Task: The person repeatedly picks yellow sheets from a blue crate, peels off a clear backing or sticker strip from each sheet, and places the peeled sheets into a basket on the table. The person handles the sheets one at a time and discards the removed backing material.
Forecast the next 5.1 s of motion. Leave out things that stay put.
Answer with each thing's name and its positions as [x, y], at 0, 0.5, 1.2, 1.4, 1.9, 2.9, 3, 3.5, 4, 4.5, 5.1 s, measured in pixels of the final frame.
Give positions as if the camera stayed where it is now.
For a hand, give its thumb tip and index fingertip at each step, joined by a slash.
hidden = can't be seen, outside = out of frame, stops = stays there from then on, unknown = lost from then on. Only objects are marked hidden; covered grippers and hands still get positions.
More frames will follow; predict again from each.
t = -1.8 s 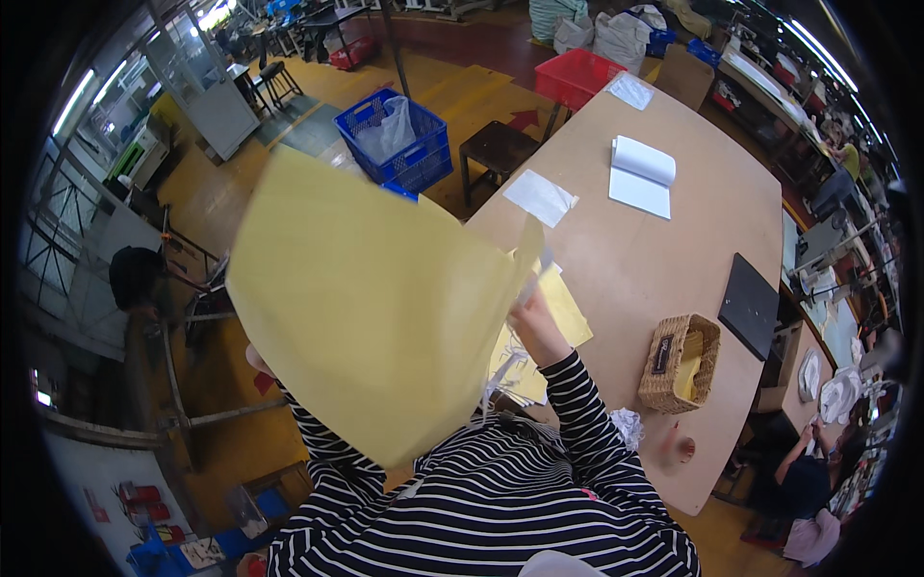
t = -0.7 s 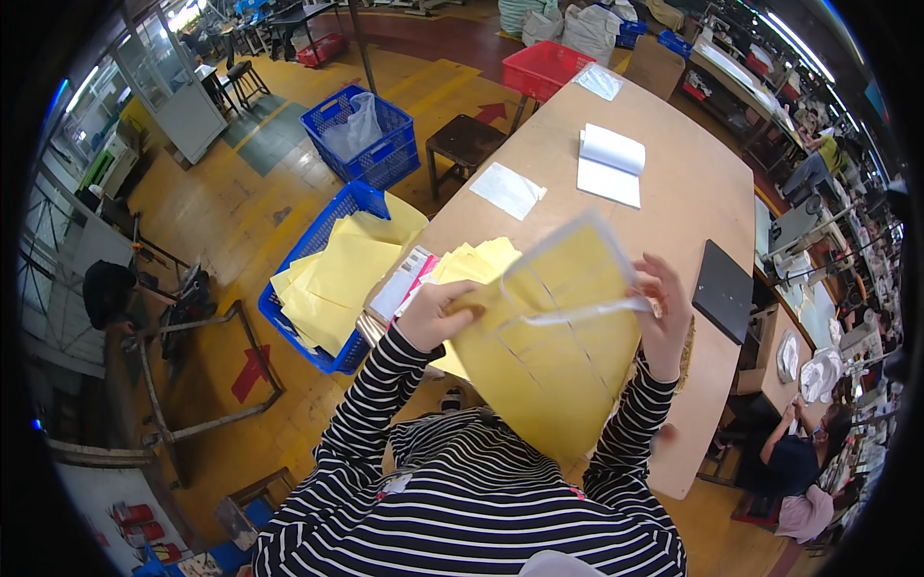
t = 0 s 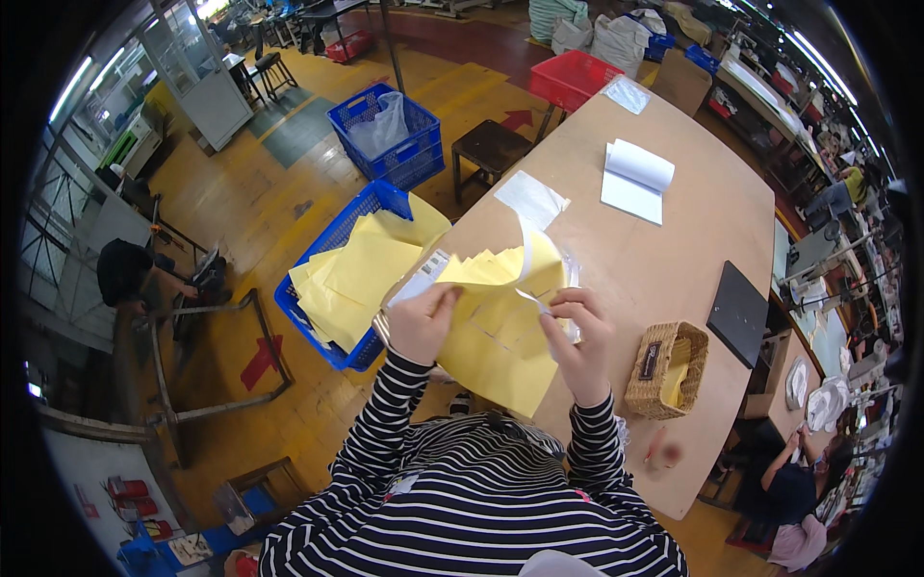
yellow backing sheet: [498, 329] [500, 337] [500, 367] [500, 357] [498, 378] [469, 308] [475, 310] [466, 318] [498, 326] [494, 337] [460, 321]
white sticker trim strips: [563, 296] [578, 314] [565, 351] [583, 341] [597, 313] [544, 268] [544, 271] [482, 286] [538, 296] [554, 311] [610, 328]
left hand: [452, 294]/[451, 290] [452, 324]/[454, 317] [466, 335]/[472, 322] [449, 320]/[457, 311] [507, 364]/[514, 342] [379, 285]/[390, 276] [394, 287]/[408, 273] [390, 284]/[418, 272] [494, 367]/[487, 327] [457, 359]/[465, 337] [385, 355]/[391, 324]
right hand: [545, 321]/[553, 316] [594, 350]/[580, 332] [629, 387]/[571, 374] [690, 387]/[622, 377] [511, 354]/[524, 347] [666, 368]/[641, 331] [603, 376]/[602, 333] [484, 381]/[477, 360] [516, 349]/[517, 338] [581, 329]/[577, 320] [709, 335]/[706, 325]

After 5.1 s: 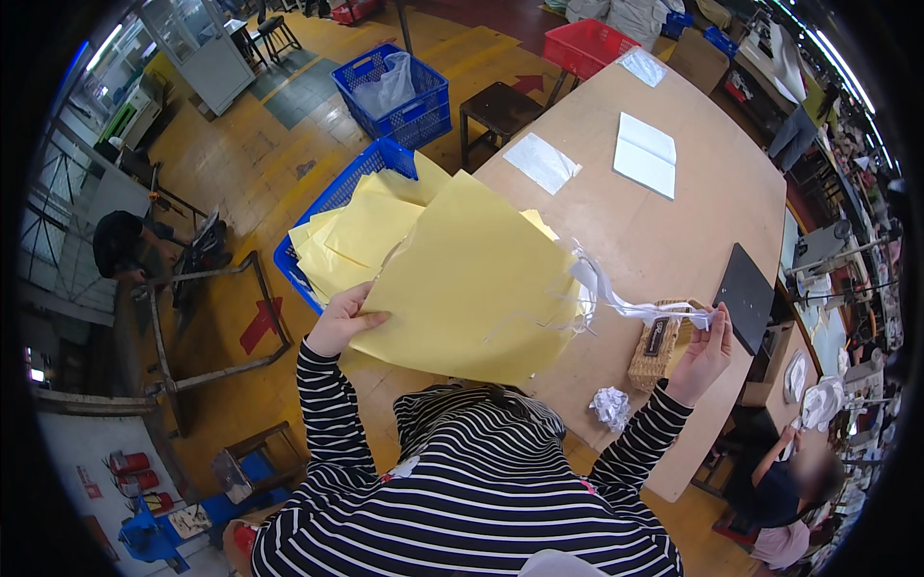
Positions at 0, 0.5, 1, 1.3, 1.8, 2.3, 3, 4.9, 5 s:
yellow backing sheet: [465, 284] [455, 286] [461, 298] [458, 305] [471, 311] [456, 298] [468, 324] [484, 341] [484, 343]
white sticker trim strips: [621, 300] [627, 315] [501, 263] [509, 258] [537, 270] [615, 287] [578, 269] [681, 347] [684, 349]
left hand: [385, 318]/[393, 286] [367, 319]/[377, 287] [420, 321]/[434, 290] [421, 331]/[432, 293] [417, 343]/[434, 306] [375, 326]/[383, 299] [393, 359]/[393, 283] [438, 329]/[443, 311] [441, 330]/[445, 312]
right hand: [721, 317]/[718, 306] [758, 338]/[768, 333] [528, 326]/[529, 309] [508, 325]/[505, 309] [547, 316]/[550, 312] [740, 327]/[739, 310] [559, 296]/[561, 277] [739, 365]/[735, 355] [740, 367]/[738, 357]

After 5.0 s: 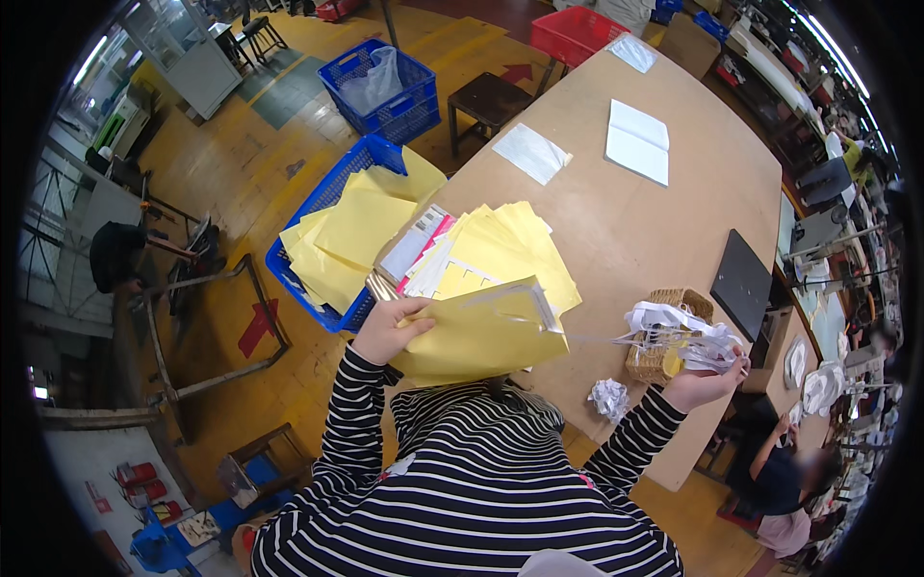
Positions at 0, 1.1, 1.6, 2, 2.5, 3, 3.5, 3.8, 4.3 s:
yellow backing sheet: [476, 335] [492, 325] [493, 309] [442, 293] [285, 237] [317, 200] [347, 227] [342, 242] [338, 241]
white sticker trim strips: [681, 335] [597, 301] [620, 301] [661, 323] [615, 380] [616, 378] [622, 383] [621, 390] [615, 388]
left hand: [432, 323]/[437, 305] [443, 317]/[460, 288] [426, 309]/[440, 278] [330, 281]/[331, 257] [221, 300]/[211, 292] [272, 227]/[264, 217] [334, 272]/[331, 273] [329, 295]/[322, 298] [412, 306]/[403, 297]
right hand: [738, 353]/[737, 343] [625, 305]/[631, 301] [681, 314]/[680, 312] [686, 350]/[693, 345] [613, 395]/[619, 390] [623, 391]/[631, 383] [624, 397]/[641, 390] [630, 405]/[638, 399] [620, 406]/[629, 402]

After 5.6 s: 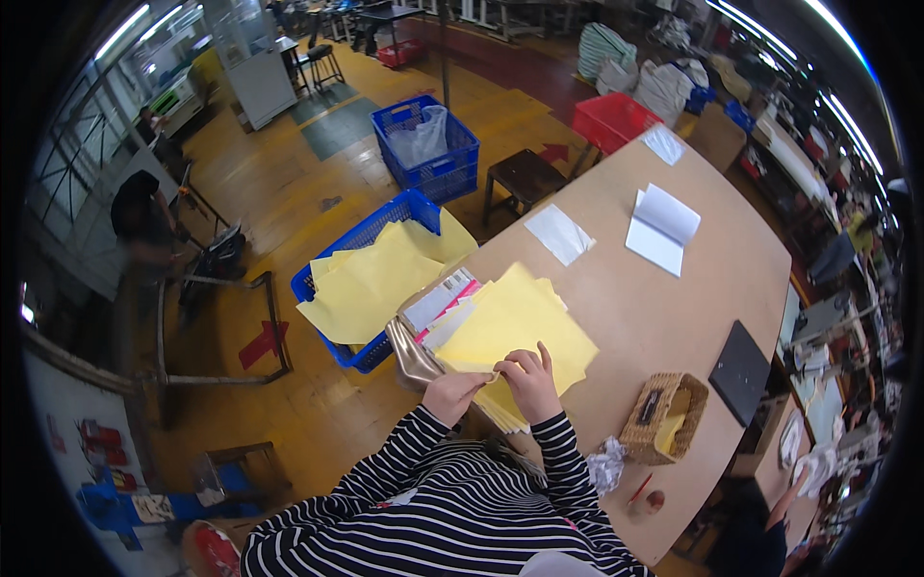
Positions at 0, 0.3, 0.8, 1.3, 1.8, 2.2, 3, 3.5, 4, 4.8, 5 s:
yellow backing sheet: [513, 339] [540, 354] [564, 364] [569, 365] [561, 376] [554, 383] [570, 388] [564, 383] [560, 396] [537, 394] [536, 396]
left hand: [479, 387]/[483, 364] [491, 353]/[492, 346] [500, 368]/[500, 355] [496, 375]/[498, 361] [490, 376]/[495, 357] [491, 379]/[500, 360] [489, 386]/[501, 369] [489, 394]/[505, 368] [474, 374]/[489, 358] [482, 380]/[489, 369] [485, 381]/[492, 371]
right hand: [509, 373]/[502, 366] [526, 363]/[529, 352] [516, 369]/[520, 359] [509, 373]/[513, 368] [502, 376]/[505, 369] [504, 378]/[506, 371] [502, 388]/[510, 385] stops

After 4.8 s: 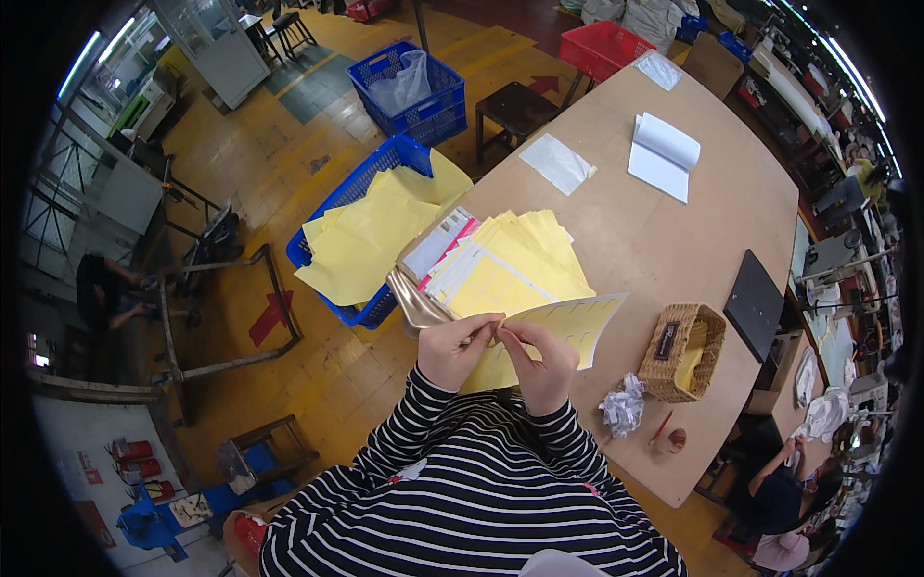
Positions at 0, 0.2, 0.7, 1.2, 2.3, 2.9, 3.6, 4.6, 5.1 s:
yellow backing sheet: [549, 335] [548, 337] [534, 336] [519, 359] [499, 362] [466, 317] [406, 273] [454, 319] [547, 299]
white sticker trim strips: [499, 318] [500, 317] [505, 315] [473, 344] [476, 347] [491, 342] [537, 327] hidden hidden
left hand: [488, 326]/[495, 313] [492, 327]/[497, 315] [457, 297]/[454, 292] [461, 306]/[460, 302] [460, 302]/[460, 297] [381, 286]/[376, 285] [312, 276]/[311, 281] [374, 306]/[348, 279] [454, 297]/[451, 282]
right hand: [505, 334]/[512, 324] [508, 333]/[515, 329] [525, 332]/[532, 326] [493, 355]/[488, 341] [496, 346]/[491, 338] [529, 339]/[533, 349] [602, 338]/[617, 327] [502, 271]/[502, 270] [482, 300]/[484, 279]

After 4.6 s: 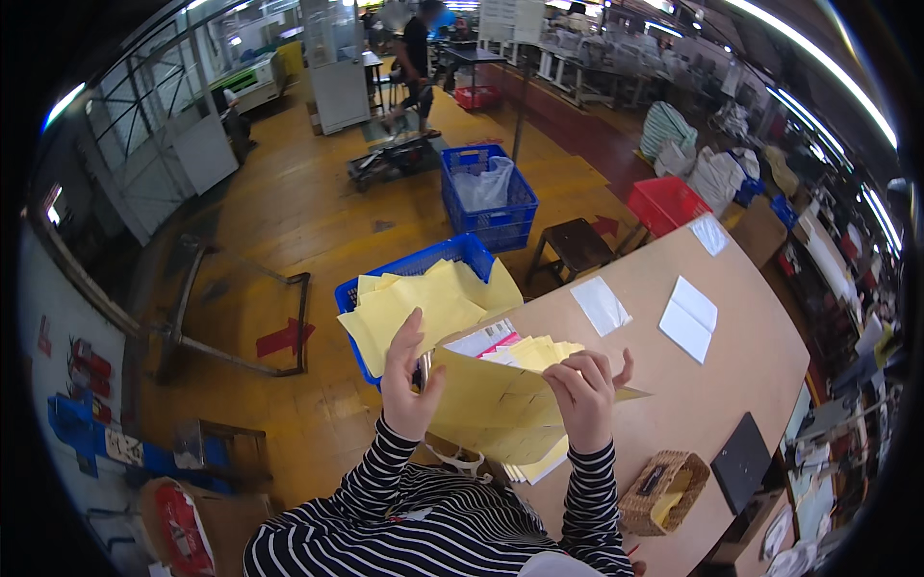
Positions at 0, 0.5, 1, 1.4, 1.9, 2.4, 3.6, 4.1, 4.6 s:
yellow backing sheet: [498, 404] [577, 408] [579, 373] [561, 368] [525, 398] [513, 389] [471, 403] [437, 401] [527, 414]
white sticker trim strips: hidden hidden hidden hidden [583, 372] [645, 396] [583, 428] [500, 437] hidden
left hand: [444, 370]/[433, 340] [505, 387]/[506, 375] [512, 403]/[526, 384] [511, 403]/[520, 387] [470, 371]/[472, 357] [427, 346]/[426, 336] [388, 334]/[395, 328] [362, 329]/[371, 322] [424, 360]/[439, 332]
right hand: [549, 378]/[551, 377] [524, 396]/[534, 379] [531, 398]/[549, 385] [533, 398]/[539, 389] [604, 398]/[601, 394] [702, 416]/[698, 413] [618, 415]/[616, 411] [491, 438]/[501, 421] [581, 404]/[582, 406]

